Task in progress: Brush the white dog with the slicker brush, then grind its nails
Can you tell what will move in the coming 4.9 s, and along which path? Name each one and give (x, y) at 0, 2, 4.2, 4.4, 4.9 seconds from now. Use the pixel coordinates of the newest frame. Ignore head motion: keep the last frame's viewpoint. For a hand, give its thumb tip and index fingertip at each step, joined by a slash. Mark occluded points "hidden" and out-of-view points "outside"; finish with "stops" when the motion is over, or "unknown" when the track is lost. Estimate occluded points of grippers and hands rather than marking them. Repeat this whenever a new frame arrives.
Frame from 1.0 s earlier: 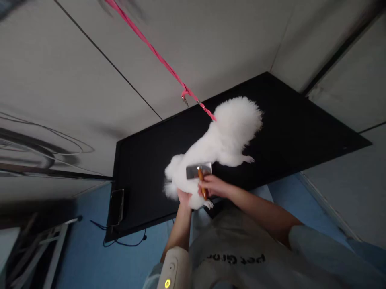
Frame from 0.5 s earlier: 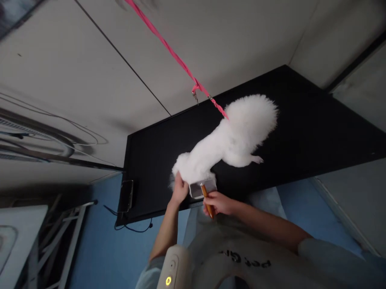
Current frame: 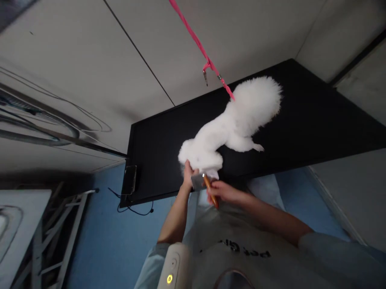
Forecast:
slicker brush with wooden handle: (207, 183) (245, 161) (244, 166) (242, 151) (239, 170)
fluffy white dog: (223, 131) (234, 129) (256, 138) (279, 144) (342, 186)
left hand: (200, 168)/(194, 159) (223, 170)/(223, 156) (243, 146)/(248, 141) (250, 144)/(260, 145) (324, 152)/(346, 142)
right hand: (205, 190)/(208, 194) (237, 175)/(237, 179) (246, 172)/(244, 173) (241, 163)/(238, 162) (243, 174)/(239, 176)

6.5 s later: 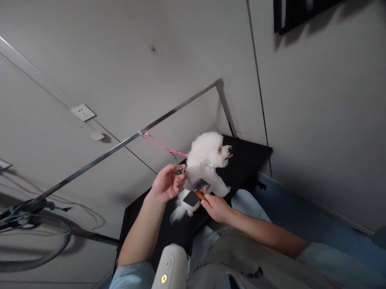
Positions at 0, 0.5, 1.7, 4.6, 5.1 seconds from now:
slicker brush with wooden handle: (198, 193) (205, 192) (219, 186) (231, 194) (222, 199)
fluffy white dog: (200, 170) (198, 170) (205, 168) (198, 168) (201, 182)
left hand: (178, 165)/(184, 166) (175, 163)/(181, 166) (178, 168)/(187, 168) (164, 195)/(171, 198) (201, 221)/(203, 219)
right hand: (201, 193)/(203, 198) (208, 199)/(210, 204) (225, 196)/(225, 197) (234, 197)/(237, 201) unknown

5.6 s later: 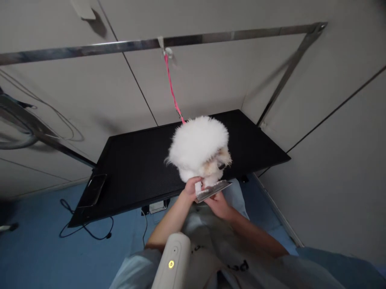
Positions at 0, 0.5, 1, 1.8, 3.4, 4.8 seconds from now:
slicker brush with wooden handle: (213, 192) (189, 175) (189, 119) (191, 141) (183, 165) (206, 167)
fluffy white dog: (198, 153) (182, 108) (175, 56) (161, 35) (198, 36) hidden
left hand: (204, 176)/(204, 182) (169, 98)/(174, 116) outside unknown
right hand: (199, 194)/(198, 191) (188, 180)/(189, 186) (188, 142)/(184, 146) (194, 151)/(191, 156) (180, 168)/(180, 173) (203, 170)/(204, 175)

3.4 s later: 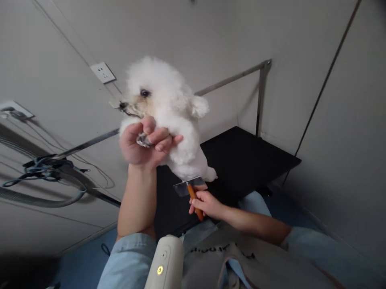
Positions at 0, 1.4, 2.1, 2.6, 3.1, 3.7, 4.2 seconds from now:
slicker brush with wooden handle: (191, 189) (218, 187) (214, 185) (190, 179) (189, 183) (192, 170) (190, 171)
fluffy white dog: (175, 132) hidden hidden (187, 132) (183, 127) (188, 118) (189, 117)
right hand: (188, 192)/(190, 197) (216, 190)/(218, 194) (209, 190)/(209, 194) (191, 190)/(190, 193) (186, 183)/(186, 186) (187, 172)/(187, 177) (187, 176)/(187, 179)

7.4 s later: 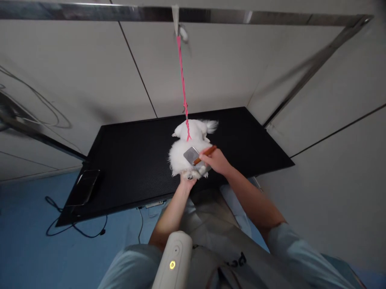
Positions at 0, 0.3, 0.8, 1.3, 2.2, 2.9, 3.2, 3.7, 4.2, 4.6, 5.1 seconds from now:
slicker brush with wooden handle: (195, 157) (196, 166) (203, 152) (211, 153) (205, 162) (209, 162) (209, 165) (207, 167) (216, 156) (203, 171) (209, 158)
right hand: (204, 152)/(205, 153) (198, 149)/(201, 150) (205, 149)/(206, 148) (213, 151)/(213, 153) (208, 158)/(210, 158) (215, 158)/(216, 159) (215, 159)/(216, 160) (215, 158)/(217, 158) (215, 156)/(217, 156) (207, 157)/(209, 158) (211, 154)/(213, 154)

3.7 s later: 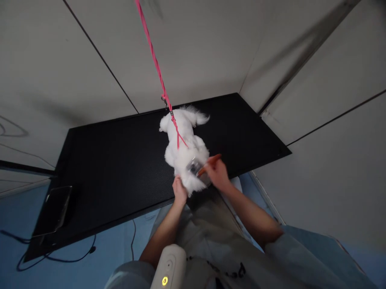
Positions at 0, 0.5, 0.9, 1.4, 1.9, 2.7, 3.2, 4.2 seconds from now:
slicker brush with wooden handle: (200, 170) (210, 157) (196, 176) (202, 160) (211, 154) (202, 155) (197, 169) (201, 148)
left hand: (179, 176)/(184, 174) (185, 177)/(186, 173) (199, 182)/(192, 176) (202, 188)/(200, 180) (197, 187)/(201, 185) (170, 179)/(172, 185) (175, 168)/(174, 163) (171, 170)/(172, 163)
right hand: (209, 159)/(211, 158) (209, 156)/(210, 155) (199, 159)/(202, 159) (203, 155)/(206, 154) (208, 155)/(209, 154) (205, 153)/(206, 154) (203, 153)/(203, 154) (202, 149)/(202, 148)

